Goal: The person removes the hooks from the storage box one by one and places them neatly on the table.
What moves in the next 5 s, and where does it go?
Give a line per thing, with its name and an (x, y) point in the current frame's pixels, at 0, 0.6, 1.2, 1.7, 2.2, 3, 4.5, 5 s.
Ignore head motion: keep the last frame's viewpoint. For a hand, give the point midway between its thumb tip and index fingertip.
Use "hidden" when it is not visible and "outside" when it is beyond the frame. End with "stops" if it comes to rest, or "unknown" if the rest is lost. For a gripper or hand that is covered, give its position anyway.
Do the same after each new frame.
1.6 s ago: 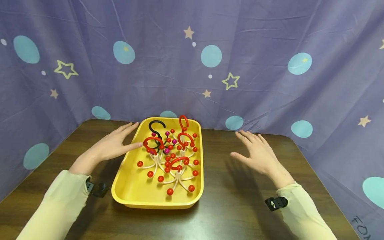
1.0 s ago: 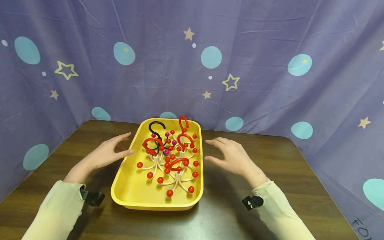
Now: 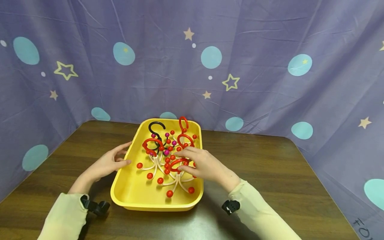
white hook with red top and beads: (178, 177) (178, 177) (177, 175) (179, 172) (191, 164) (213, 154) (224, 143) (222, 142)
right hand: (171, 162) (166, 165) (168, 161) (169, 155) (184, 144) (206, 136) (218, 126) (218, 125)

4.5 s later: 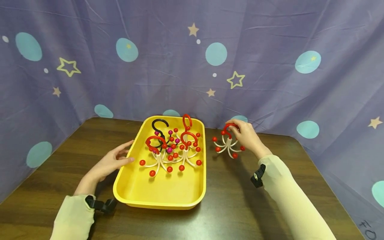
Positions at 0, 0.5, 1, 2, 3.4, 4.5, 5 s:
right hand: (222, 125) (222, 123) (222, 123) (215, 121) (178, 135) (177, 131) (179, 129)

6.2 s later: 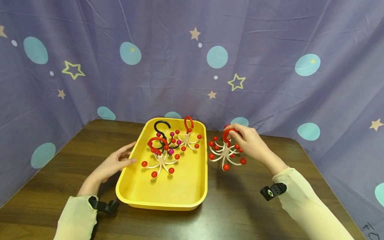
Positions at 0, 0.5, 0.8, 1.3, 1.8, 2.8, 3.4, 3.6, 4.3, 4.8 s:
white hook with red top and beads: (226, 149) (232, 155) (233, 156) (232, 158) stops
right hand: (221, 131) (228, 137) (229, 137) (227, 141) (227, 142) (223, 138) (208, 133) (198, 133) (168, 135) (152, 138)

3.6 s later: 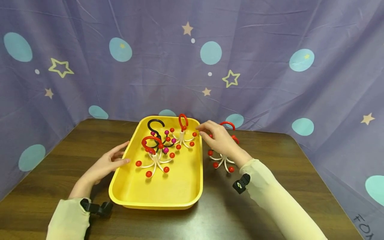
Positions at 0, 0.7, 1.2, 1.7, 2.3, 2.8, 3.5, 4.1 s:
white hook with red top and beads: (155, 158) (155, 158) (155, 158) (155, 158) (154, 158) (155, 159) (157, 155) (167, 151)
right hand: (193, 131) (162, 134) (146, 137) (140, 139) (138, 141) (139, 142) (142, 137) (154, 133)

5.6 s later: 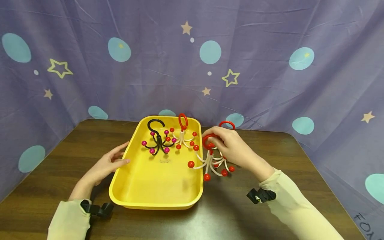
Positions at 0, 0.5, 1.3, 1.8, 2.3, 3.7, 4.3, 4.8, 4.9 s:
white hook with red top and beads: (209, 158) (223, 165) (234, 170) (237, 173) (233, 176) stops
right hand: (200, 138) (215, 145) (227, 151) (229, 153) (227, 159) (219, 152) (202, 137) (186, 127) (182, 125)

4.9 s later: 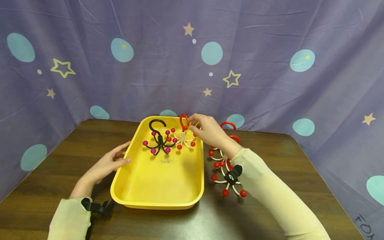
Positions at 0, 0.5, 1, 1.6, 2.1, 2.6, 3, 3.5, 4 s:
black hook with magenta beads: (160, 139) (160, 139) (160, 139) (160, 138) (163, 139) (165, 141) (163, 140) (169, 136) (177, 130)
right hand: (183, 125) (166, 123) (158, 121) (152, 119) (152, 123) (153, 125) (153, 123) (157, 117) (167, 110)

